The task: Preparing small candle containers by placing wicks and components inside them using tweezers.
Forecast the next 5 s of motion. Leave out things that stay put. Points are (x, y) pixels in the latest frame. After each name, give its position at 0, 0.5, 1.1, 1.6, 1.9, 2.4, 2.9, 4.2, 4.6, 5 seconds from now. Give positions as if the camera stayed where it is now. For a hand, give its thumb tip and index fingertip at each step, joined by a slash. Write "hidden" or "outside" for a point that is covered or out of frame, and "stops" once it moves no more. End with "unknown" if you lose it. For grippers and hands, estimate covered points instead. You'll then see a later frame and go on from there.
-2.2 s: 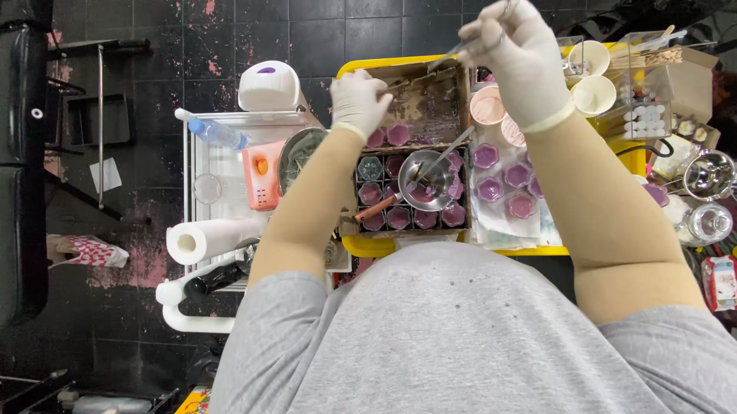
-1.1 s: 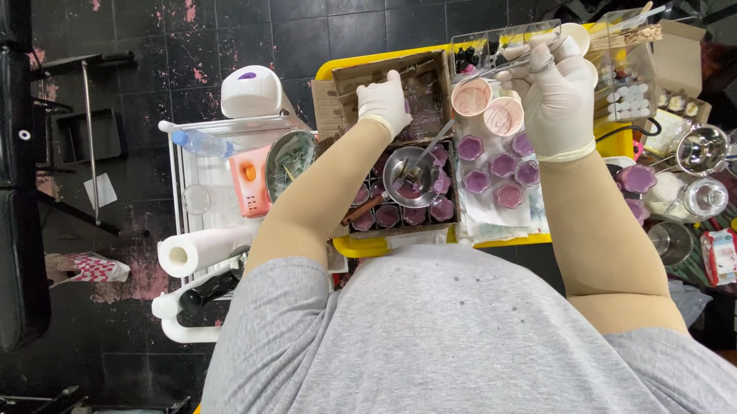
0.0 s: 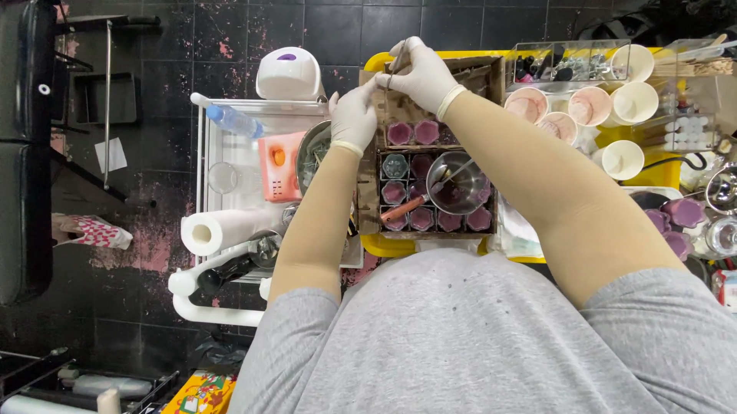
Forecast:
small metal scissors: (394, 67) (391, 71) (390, 74) (393, 74) (392, 76) (391, 79) (394, 78) (459, 69) (525, 96) (594, 128)
slotted cardboard divider strip: hidden hidden hidden hidden hidden hidden hidden (438, 92) (453, 92) (478, 88)
left hand: (368, 104)/(377, 75) (371, 102)/(384, 87) (374, 101)/(381, 94) (373, 100)/(383, 90) (373, 99)/(385, 87) (373, 98)/(384, 84) (372, 97)/(385, 80) (406, 113)/(402, 106) (403, 110)/(394, 107) (403, 96)/(401, 90)
right hand: (377, 82)/(393, 57) (374, 87)/(391, 66) (377, 81)/(391, 70) (379, 83)/(393, 73) (378, 85)/(390, 75) (378, 94)/(390, 83) (381, 88)/(388, 82) (476, 47)/(481, 49) (562, 80)/(559, 83) (640, 135)/(628, 122)

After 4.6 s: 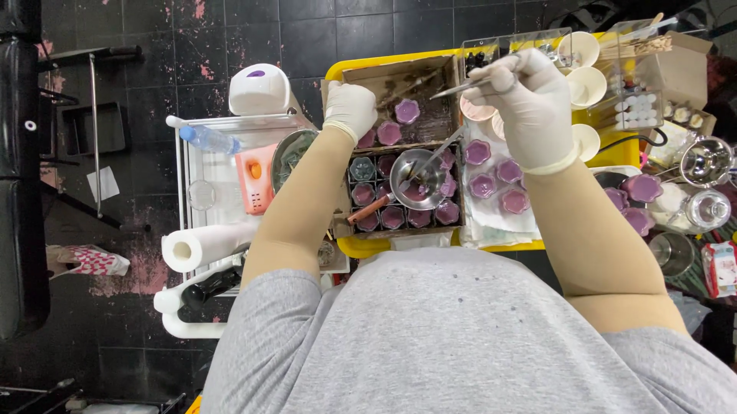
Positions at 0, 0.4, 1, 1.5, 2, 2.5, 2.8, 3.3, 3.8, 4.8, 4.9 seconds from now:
small metal scissors: (468, 86) (542, 112) (569, 165) (662, 88) (659, 67) (605, 120) (561, 150) (544, 148) (566, 225) (531, 221) (535, 220)
slotted cardboard divider strip: (403, 90) (401, 80) (321, 125) (284, 132) (288, 153) (306, 159) (323, 157) (353, 154) (370, 156) (373, 169) (372, 167)
left hand: (371, 112)/(362, 110) (364, 98)/(363, 93) (307, 165)/(306, 158) (288, 179)/(283, 172) (286, 184)/(283, 176) (289, 183)/(288, 175) (300, 177)/(298, 168) (325, 167)/(325, 155) (341, 152)/(342, 139) (361, 158)/(354, 135) (356, 158)/(351, 135)
right hand: (498, 68)/(498, 71) (581, 113)/(571, 102) (554, 173)/(558, 157) (686, 69)/(678, 57) (691, 51)/(671, 47) (632, 107)/(613, 110) (572, 171)/(558, 153) (557, 184)/(547, 176) (560, 246)/(562, 235) (508, 235)/(514, 232) (507, 235)/(513, 234)

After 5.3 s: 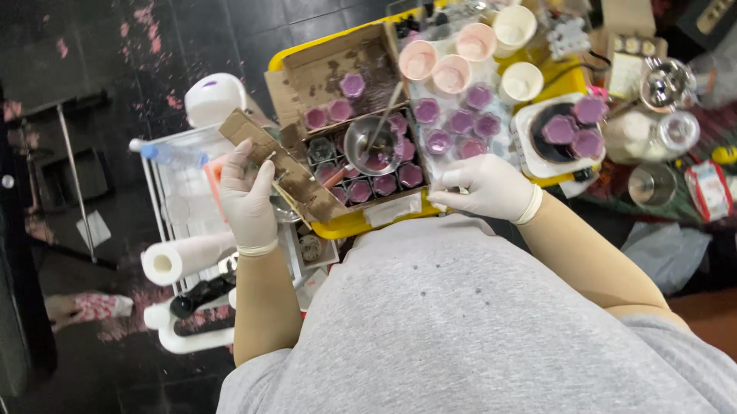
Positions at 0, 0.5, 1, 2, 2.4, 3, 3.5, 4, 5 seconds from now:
small metal scissors: (474, 171) (453, 181) stops
slotted cardboard divider strip: (282, 166) (271, 204) (308, 177) (331, 134) (333, 140) (330, 132) (336, 144) (333, 139) (335, 167)
long metal spatula: (383, 118) (383, 118) (361, 121) (357, 151) (357, 139) (368, 164) (347, 163) (354, 171) (375, 142)
left hand: (269, 166)/(250, 143) (261, 208)/(225, 196) (294, 176)/(273, 158) (320, 128)/(293, 113) (319, 132)/(295, 112) (316, 127)/(293, 108) (331, 135)/(314, 107) (326, 134)/(303, 105) (338, 193)/(349, 178)
right hand: (436, 201)/(441, 195) (402, 103)/(441, 60) (402, 82)/(398, 90) (408, 156)/(410, 158) (417, 145)/(418, 145) (412, 171)/(405, 170) (386, 162)/(380, 159) (396, 172)/(386, 170) (429, 134)/(423, 137)

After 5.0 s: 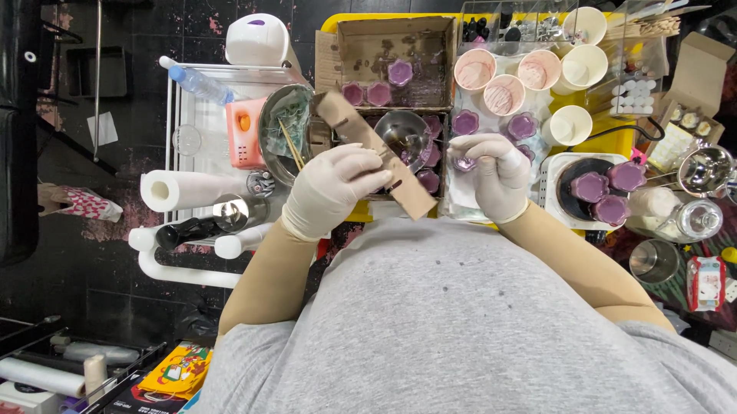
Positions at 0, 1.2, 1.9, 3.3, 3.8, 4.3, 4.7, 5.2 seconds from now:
slotted cardboard divider strip: (375, 154) (379, 132) (286, 143) (312, 135) (306, 129) (321, 134) (312, 132) (306, 133)
long metal spatula: (447, 147) (418, 160) (454, 144) stops
left hand: (368, 180)/(386, 171) (380, 167)/(396, 157) (279, 161)/(282, 154) (333, 162)/(318, 152) (316, 153)/(308, 155) (312, 154)/(309, 158) (302, 155)/(302, 160) (297, 157)/(296, 162)
right hand: (478, 155)/(469, 155) (434, 200)/(436, 192) (505, 138)/(495, 138) (498, 144)/(488, 144) stops

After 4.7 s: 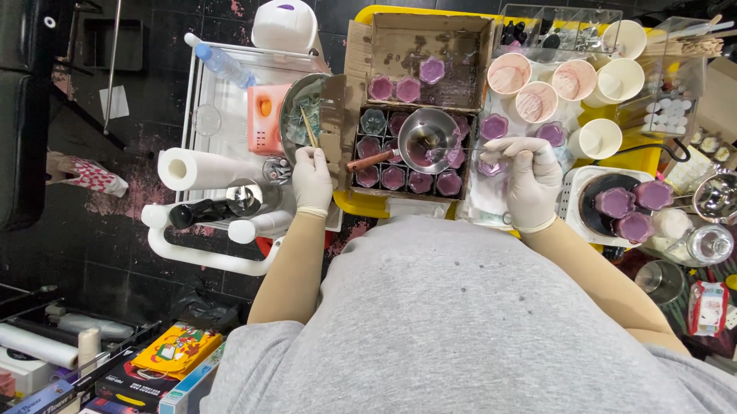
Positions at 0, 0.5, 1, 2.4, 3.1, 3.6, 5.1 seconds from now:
slotted cardboard divider strip: (330, 127) (325, 127) (360, 112) (406, 147) (376, 153) (373, 153) (332, 154)
long metal spatula: (472, 147) (472, 147) (474, 148) (455, 155) (431, 159) (446, 161) (465, 147)
left hand: (319, 150)/(318, 154) (313, 151)/(313, 155) (338, 147)/(331, 128) (381, 166)/(385, 154) (362, 166)/(373, 155) (351, 161)/(362, 155) (325, 151)/(326, 140)
right hand: (522, 151)/(511, 152) (523, 150)/(512, 150) (527, 155)/(517, 150) (474, 167)/(467, 164) (458, 189)/(459, 184) (466, 196)/(471, 190) (499, 159)/(491, 160)

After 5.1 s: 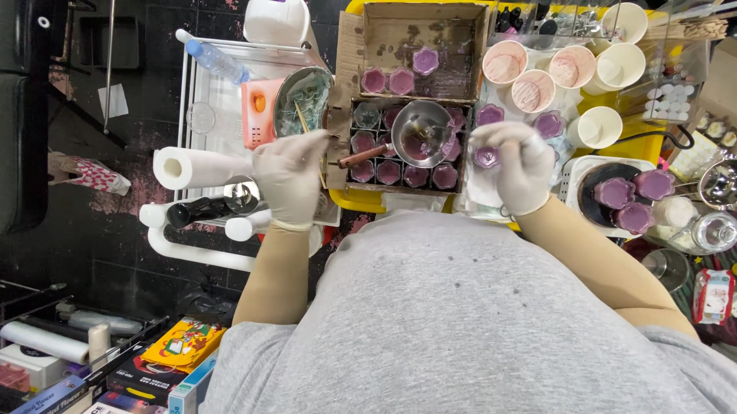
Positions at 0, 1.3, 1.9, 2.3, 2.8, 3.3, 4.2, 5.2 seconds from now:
long metal spatula: (463, 133) (525, 84) (517, 124) (529, 128) (494, 58) (431, 49) (420, 52) (429, 37)
purple hexagonal candle jar: (425, 61) (425, 61) (425, 61) (436, 45) (382, 22) (380, 17) (371, 11) (371, 11)
left hand: (321, 142)/(321, 132) (325, 143)/(319, 142) (440, 80)/(435, 37) (428, 70)/(424, 38) (380, 48)/(385, 11) (388, 48)/(380, 13) (330, 104)/(326, 94) (330, 109)/(326, 101)
right hand: (498, 145)/(490, 147) (601, 73)/(572, 79) (592, 109)/(570, 106) (622, 125)/(597, 120) (527, 57)/(510, 55) (445, 32)/(440, 31) (427, 43)/(428, 47) (436, 25)/(435, 29)

